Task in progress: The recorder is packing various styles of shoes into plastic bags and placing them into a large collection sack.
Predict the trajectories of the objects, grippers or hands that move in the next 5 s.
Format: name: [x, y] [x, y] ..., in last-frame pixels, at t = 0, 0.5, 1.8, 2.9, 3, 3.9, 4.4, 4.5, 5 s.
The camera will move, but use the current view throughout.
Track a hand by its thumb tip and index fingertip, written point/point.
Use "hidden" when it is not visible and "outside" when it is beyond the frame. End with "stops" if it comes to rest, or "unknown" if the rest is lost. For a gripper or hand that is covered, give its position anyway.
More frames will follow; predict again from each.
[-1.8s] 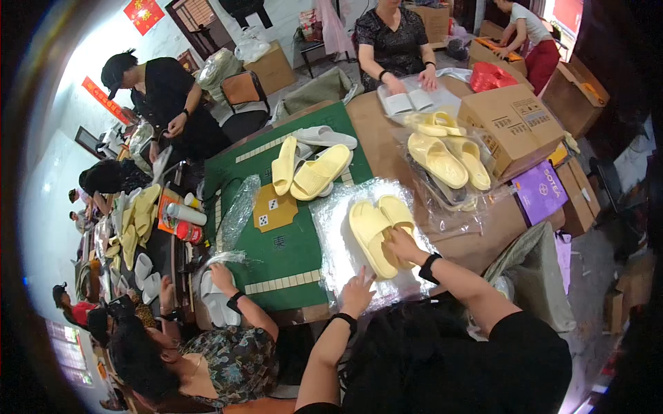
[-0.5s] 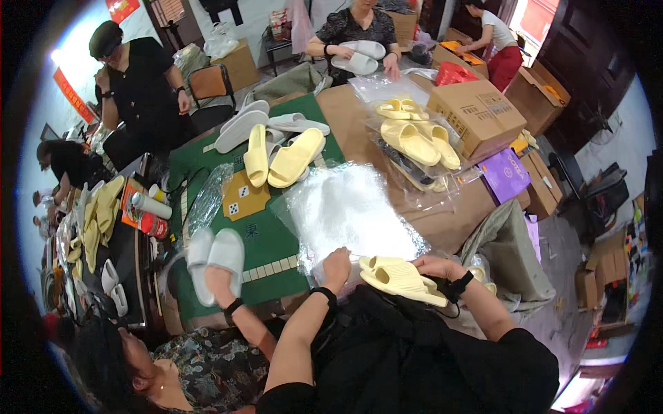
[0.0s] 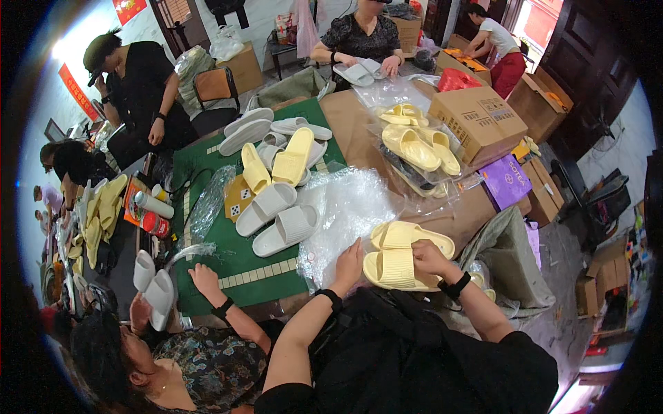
pair of yellow slippers: [407, 256] [393, 246] [359, 220] [359, 227] [359, 225] [434, 205] [536, 309] [523, 323] [518, 308]
clear plastic bag: [347, 228] [345, 228] [355, 217] [359, 222] [360, 220] [417, 201] [535, 308] [526, 324] [528, 315]
bagged yellow slippers: [421, 148] [421, 148] [407, 155] [417, 161] [421, 158] [483, 198] [544, 319] [533, 333] [537, 310]
left hand: [361, 250]/[359, 239] [373, 258]/[376, 240] [370, 219]/[374, 221] [363, 230]/[371, 221] [361, 232]/[369, 218] [450, 220]/[450, 201] [525, 313]/[532, 312] [526, 301]/[532, 295] [428, 314]/[426, 311]
right hand: [412, 260]/[414, 259] [391, 253]/[391, 249] [404, 123]/[408, 118] [422, 199]/[435, 179] [422, 195]/[432, 184] [438, 241]/[453, 208] [516, 308]/[528, 303] [523, 326]/[533, 322] [533, 339]/[537, 338]

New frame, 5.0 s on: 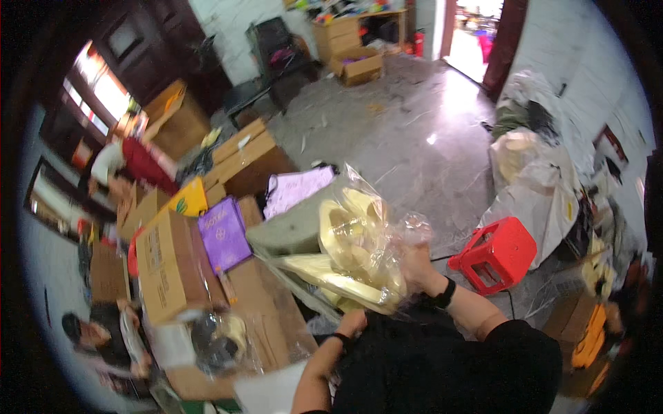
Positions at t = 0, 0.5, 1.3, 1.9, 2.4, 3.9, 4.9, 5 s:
pair of yellow slippers: [347, 282] [366, 280] [350, 270] hidden hidden hidden hidden hidden
clear plastic bag: [354, 279] [368, 278] [350, 270] hidden hidden hidden hidden hidden
bagged yellow slippers: [354, 230] [342, 250] [333, 260] hidden hidden hidden hidden hidden
bagged black and yellow slippers: [219, 343] [219, 343] [219, 343] [219, 343] [205, 356] [358, 261] stops
large green woven sack: [306, 243] [322, 245] [314, 253] [301, 269] [309, 267] [325, 253] [318, 249] [319, 246]
left hand: [365, 319]/[363, 318] [372, 319]/[372, 306] [375, 293]/[372, 295] [341, 313]/[339, 303] [341, 307]/[338, 301] [259, 254]/[262, 259] [246, 244]/[244, 242] [246, 243]/[243, 239]
right hand: [390, 243]/[390, 235] [393, 242]/[389, 241] [349, 269]/[348, 261] [264, 364]/[231, 367] [210, 341]/[206, 340] [358, 183]/[364, 189] [356, 172]/[365, 164] [359, 171]/[366, 161]

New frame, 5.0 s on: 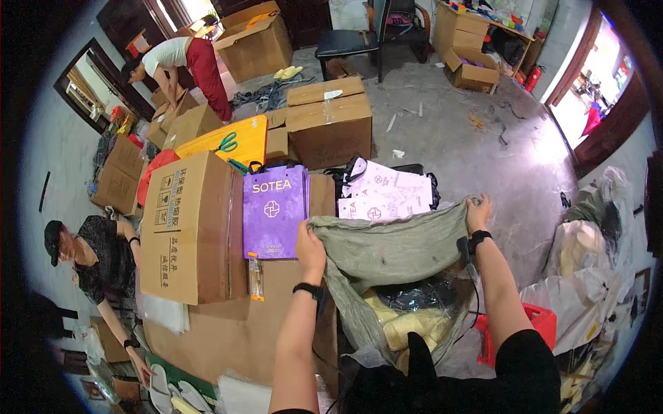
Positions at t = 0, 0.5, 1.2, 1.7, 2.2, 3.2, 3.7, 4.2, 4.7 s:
large green woven sack: [399, 274] [420, 319] [403, 279] [400, 304] [409, 325] [357, 358] stops
pair of grey slippers: outside outside outside outside outside outside outside [258, 407] [268, 385]
left hand: [310, 230]/[307, 221] [321, 303]/[327, 298] [387, 337]/[384, 318] [397, 376]/[395, 375] [396, 394]/[399, 391] outside outside outside [318, 413]/[311, 405]
right hand: [469, 201]/[481, 194] [498, 260]/[502, 254] [484, 207]/[489, 210] [433, 367]/[407, 352] [457, 371]/[459, 371] outside outside/[298, 413] outside [276, 381]/[267, 367]

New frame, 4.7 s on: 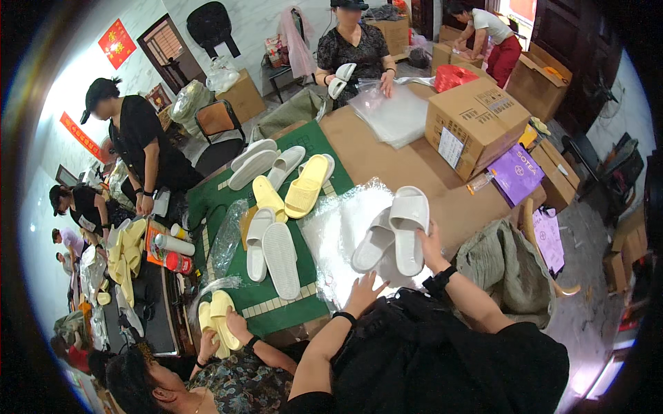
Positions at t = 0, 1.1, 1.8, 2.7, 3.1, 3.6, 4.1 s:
pair of grey slippers: [394, 232] [386, 247] [387, 259] [390, 270] [397, 253] [372, 244] [365, 248]
left hand: [376, 290]/[386, 279] [366, 296]/[367, 284] [360, 278]/[357, 269] [346, 260]/[345, 253] [371, 266]/[370, 253] [382, 289]/[392, 278] [366, 297]/[364, 291]
right hand: [416, 233]/[421, 222] [388, 250]/[395, 245] [412, 261]/[402, 254] [400, 272]/[393, 268] [396, 264]/[398, 259] [380, 262]/[385, 253] [381, 278]/[383, 265]

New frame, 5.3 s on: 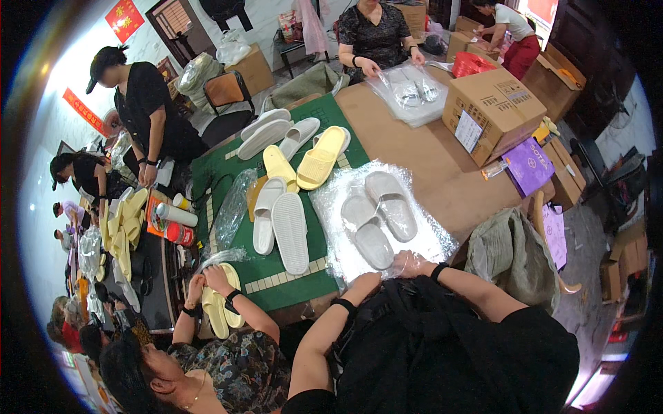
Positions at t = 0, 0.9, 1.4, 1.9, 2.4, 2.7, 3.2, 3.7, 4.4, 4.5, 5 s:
pair of grey slippers: [379, 218] [380, 218] [382, 212] [387, 191] [445, 174] [437, 174] stops
clear plastic bag: [381, 225] [380, 227] [382, 220] [390, 196] [446, 179] [441, 179] stops
pair of grey slippers: [281, 226] [281, 226] [281, 226] [281, 226] [281, 226] [281, 226] [279, 221] [277, 232] [291, 199] [308, 191] [363, 193]
left hand: [379, 279]/[376, 280] [393, 270]/[389, 268] [395, 268]/[396, 261] [384, 280]/[387, 273] [383, 280]/[388, 272] [380, 280]/[384, 272] [311, 252]/[283, 245] [310, 234]/[298, 232] [294, 234]/[314, 216] [311, 234]/[332, 217] [357, 237]/[371, 225]
right hand: [398, 272]/[394, 266] [394, 286]/[388, 281] [401, 261]/[391, 259] [408, 220]/[400, 217] [449, 197]/[444, 193] [402, 246]/[400, 236] [402, 262]/[394, 250] [401, 263]/[392, 250] [400, 269]/[393, 252] [399, 266]/[392, 250] [392, 203]/[380, 201]

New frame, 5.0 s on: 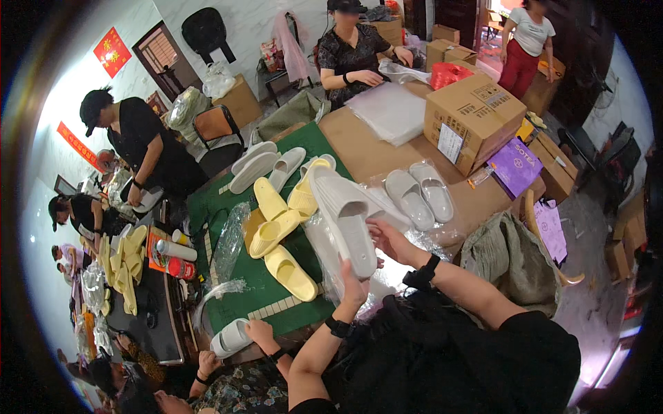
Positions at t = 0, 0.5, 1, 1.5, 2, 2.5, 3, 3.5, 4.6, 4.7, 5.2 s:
pair of grey slippers: [347, 219] [371, 220] [379, 247] [383, 251] [382, 247] [400, 251] [406, 227] [414, 276] [401, 268] [399, 269] [424, 256]
left hand: [347, 261]/[361, 248] [369, 256]/[342, 249] [351, 268]/[353, 266] [353, 270]/[358, 274] [383, 298]/[385, 285] [376, 281]/[367, 259] [365, 277]/[365, 273] [368, 268]/[370, 261] [365, 266]/[366, 267] [362, 267]/[363, 267] [391, 267]/[388, 266]
right hand: [379, 225]/[367, 224] [402, 227]/[382, 234] [385, 245]/[366, 247] [398, 252]/[395, 252] [380, 256]/[384, 244] [422, 258]/[411, 250] [427, 224]/[420, 215] [430, 272]/[423, 272] [410, 268]/[406, 266] [410, 267]/[406, 265] [420, 264]/[422, 264]

